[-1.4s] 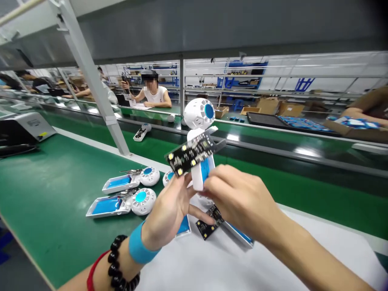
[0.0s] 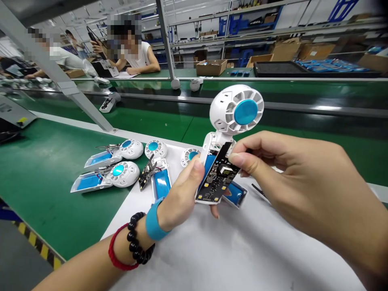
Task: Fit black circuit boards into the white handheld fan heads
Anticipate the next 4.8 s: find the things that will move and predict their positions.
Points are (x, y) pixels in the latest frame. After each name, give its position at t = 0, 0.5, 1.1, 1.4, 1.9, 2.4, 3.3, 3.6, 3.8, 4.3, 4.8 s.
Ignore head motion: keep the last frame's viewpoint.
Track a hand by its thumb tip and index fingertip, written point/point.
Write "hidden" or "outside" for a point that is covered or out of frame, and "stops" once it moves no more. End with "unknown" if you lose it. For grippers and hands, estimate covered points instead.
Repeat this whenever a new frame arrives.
white handheld fan with black circuit board: (226, 145) (228, 157) (246, 151) (229, 145) (236, 138) (236, 149) (124, 109) stops
white handheld fan with black circuit board: hidden hidden hidden (378, 138) (378, 138) (378, 138) (378, 138) (271, 127) hidden hidden hidden
left hand: (201, 160)/(221, 164) (202, 207)/(218, 159) (209, 214)/(221, 157) (202, 188)/(215, 153) (230, 188)/(224, 164) (237, 196)/(226, 178) (215, 188)/(225, 180) (219, 192)/(230, 194) (204, 163)/(218, 164) (198, 166)/(201, 141) (192, 161)/(215, 157)
right hand: (235, 157)/(231, 172) (214, 211)/(193, 181) (213, 202)/(190, 185) (206, 182)/(209, 162) (220, 145)/(219, 140) (213, 143)/(214, 145) (256, 141)/(259, 136) (281, 142)/(282, 143) (261, 136)/(269, 138) (210, 146)/(209, 168) (226, 157)/(229, 179)

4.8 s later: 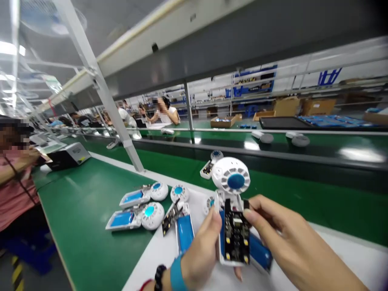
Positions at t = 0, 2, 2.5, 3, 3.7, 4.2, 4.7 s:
white handheld fan with black circuit board: (233, 209) hidden hidden (215, 214) (226, 210) (224, 207) (238, 210)

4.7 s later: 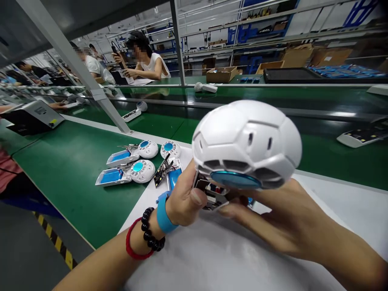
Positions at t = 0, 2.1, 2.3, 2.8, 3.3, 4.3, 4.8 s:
white handheld fan with black circuit board: (236, 158) (252, 161) (269, 170) (258, 166) (235, 155) (241, 144) (216, 170)
left hand: (197, 188)/(224, 155) (207, 189)/(232, 160) (214, 195)/(239, 168) (210, 191)/(237, 169) (213, 180)/(231, 157) (247, 192)/(234, 176) (230, 166)/(223, 167)
right hand: (220, 203)/(217, 202) (220, 213)/(222, 212) (220, 210)/(218, 204) (221, 205)/(221, 202) (225, 178)/(238, 163) (239, 145)/(235, 144) (228, 152)/(222, 146)

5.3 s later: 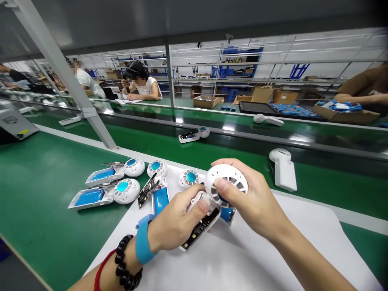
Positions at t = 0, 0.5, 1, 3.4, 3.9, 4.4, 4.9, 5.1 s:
white handheld fan with black circuit board: (213, 202) (200, 187) (212, 147) (129, 133) stops
white handheld fan with black circuit board: (194, 135) (194, 135) (194, 135) (203, 172) (202, 169) (212, 169) (204, 166) (203, 167)
left hand: (213, 200)/(217, 202) (184, 171)/(201, 179) (168, 140)/(169, 138) (191, 169)/(208, 174) (196, 181)/(208, 175) (202, 202)/(214, 175) (194, 206)/(209, 178) (197, 202)/(210, 174)
right hand: (210, 181)/(211, 173) (201, 184)/(201, 164) (218, 156)/(219, 157) unknown

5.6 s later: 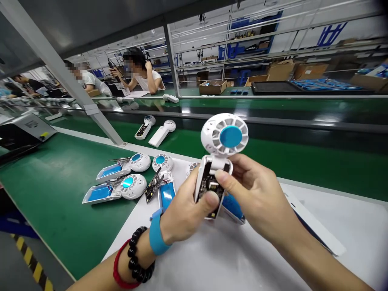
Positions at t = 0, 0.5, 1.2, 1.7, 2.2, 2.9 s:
white handheld fan with black circuit board: (218, 163) (232, 163) (215, 149) (268, 141) (153, 133) (153, 133)
white handheld fan with black circuit board: (300, 214) (300, 214) (300, 214) (300, 214) (288, 204) (207, 167)
left hand: (221, 194)/(223, 172) (242, 211)/(228, 191) (203, 171)/(207, 161) (214, 192)/(222, 185) unknown
right hand: (216, 169)/(213, 164) (212, 165)/(219, 169) (224, 170)/(216, 174) (260, 154)/(261, 150) (274, 162)/(265, 166) (214, 175)/(221, 190)

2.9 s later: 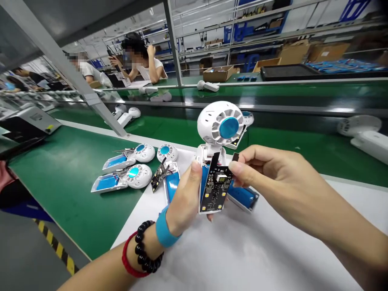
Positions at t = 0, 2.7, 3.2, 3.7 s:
white handheld fan with black circuit board: (217, 155) hidden hidden (235, 144)
white handheld fan with black circuit board: (128, 117) (146, 210) (144, 199) (144, 199)
left hand: (199, 157)/(223, 171) (94, 230)/(113, 233) (111, 242)/(156, 197) (214, 162)/(228, 167)

